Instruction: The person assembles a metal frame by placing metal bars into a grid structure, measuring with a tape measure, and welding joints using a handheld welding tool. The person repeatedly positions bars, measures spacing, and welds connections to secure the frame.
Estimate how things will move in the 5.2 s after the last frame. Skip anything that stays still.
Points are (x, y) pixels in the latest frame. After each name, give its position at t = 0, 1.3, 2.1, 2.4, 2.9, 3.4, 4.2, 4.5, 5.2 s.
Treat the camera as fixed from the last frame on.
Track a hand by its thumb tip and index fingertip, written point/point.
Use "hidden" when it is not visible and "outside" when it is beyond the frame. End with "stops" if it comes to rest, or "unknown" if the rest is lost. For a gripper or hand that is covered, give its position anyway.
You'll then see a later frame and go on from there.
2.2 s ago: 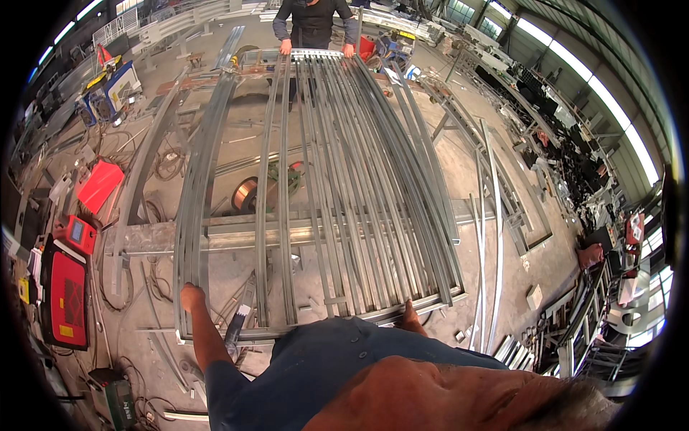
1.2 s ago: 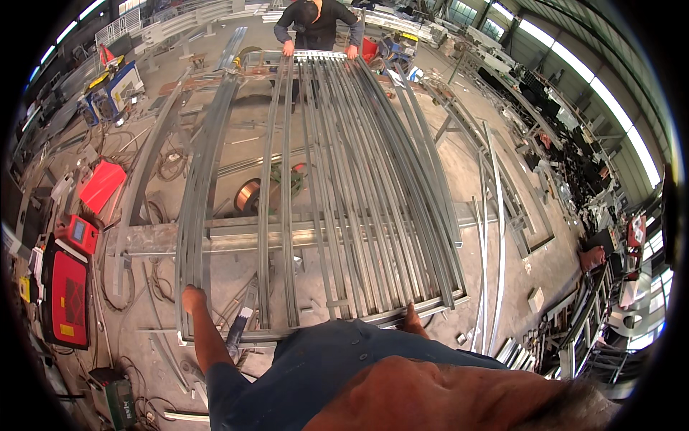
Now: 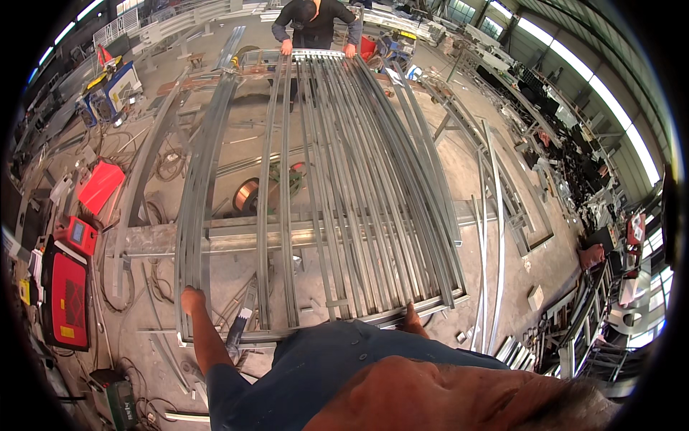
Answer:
left hand: (197, 292)/(193, 292) (198, 293)/(190, 292) (197, 292)/(190, 292) (198, 292)/(191, 292) (197, 292)/(190, 292) (198, 292)/(191, 292) (284, 291)/(278, 287) (288, 310)/(280, 308) (308, 307)/(302, 304)
right hand: (412, 301)/(407, 313) (406, 302)/(404, 316) (408, 303)/(402, 314) (408, 303)/(403, 315) (405, 303)/(405, 317) (407, 305)/(402, 315) (372, 246)/(388, 229) (345, 239)/(350, 218) (413, 264)/(421, 256)

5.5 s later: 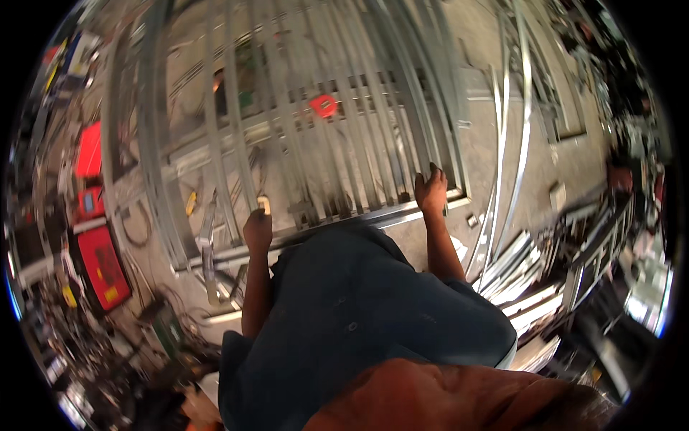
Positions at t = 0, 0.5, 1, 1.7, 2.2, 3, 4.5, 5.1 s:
long galvanized metal bar: (233, 97) (231, 108) (244, 115) (244, 89) (254, 121) (256, 117) (268, 119) (270, 120)
small metal spacer block: (303, 208) (303, 208) (303, 208) (301, 201) (299, 208) (302, 207) (288, 206) (288, 206)
left hand: (268, 216)/(262, 212) (270, 218)/(254, 212) (280, 218)/(266, 211) (288, 216)/(280, 204) (288, 220)/(278, 210) (288, 219)/(279, 206) (297, 217)/(289, 207) (297, 219)/(288, 203)
right hand: (417, 175)/(431, 163) (369, 187)/(379, 169) (349, 206)/(359, 188) (304, 206)/(304, 201) (306, 209)/(307, 201) (313, 204)/(316, 201) (298, 204)/(299, 199) (300, 207)/(299, 201)

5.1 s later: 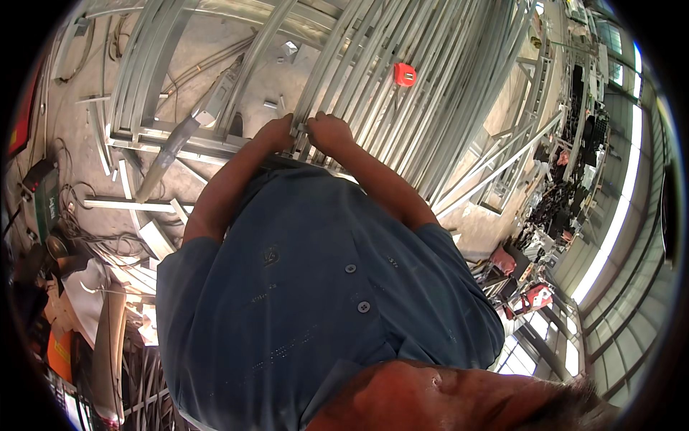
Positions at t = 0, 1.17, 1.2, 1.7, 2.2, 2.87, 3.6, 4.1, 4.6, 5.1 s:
handheld welding gun: (198, 120) (198, 120) (198, 120) (198, 120) (198, 120) (210, 98) (180, 87) (233, 101) (258, 111) (259, 112)
long galvanized metal bar: (338, 34) (339, 26) (341, 22) outside outside (339, 34) stops
left hand: (293, 141)/(289, 118) (293, 143)/(290, 118) (293, 143)/(291, 117) (291, 142)/(290, 117) (285, 142)/(282, 119) (205, 123)/(198, 93) (179, 111)/(175, 92) (213, 117)/(230, 96) (251, 120)/(247, 115) (248, 120)/(249, 116)
right hand: (313, 135)/(314, 129) (307, 136)/(317, 126) (306, 134)/(317, 123) (297, 83)/(342, 71) (299, 80)/(346, 66) (296, 80)/(341, 64) (302, 83)/(343, 71) (303, 82)/(344, 73) (305, 86)/(342, 73) (306, 87)/(343, 73)

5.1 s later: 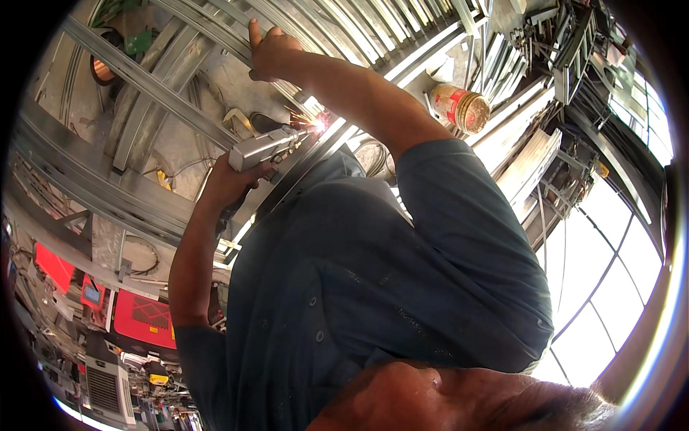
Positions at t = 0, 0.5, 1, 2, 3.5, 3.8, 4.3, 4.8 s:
handheld welding gun: (265, 148) (267, 150) (267, 147) (265, 144) (265, 144) (252, 145) (268, 134) (269, 133)
left hand: (269, 166)/(264, 155) (272, 169)/(265, 157) (272, 163)/(265, 155) (270, 160)/(268, 151) (270, 162)/(266, 153) (259, 162)/(255, 150) (276, 150)/(273, 138) (275, 148)/(273, 137)

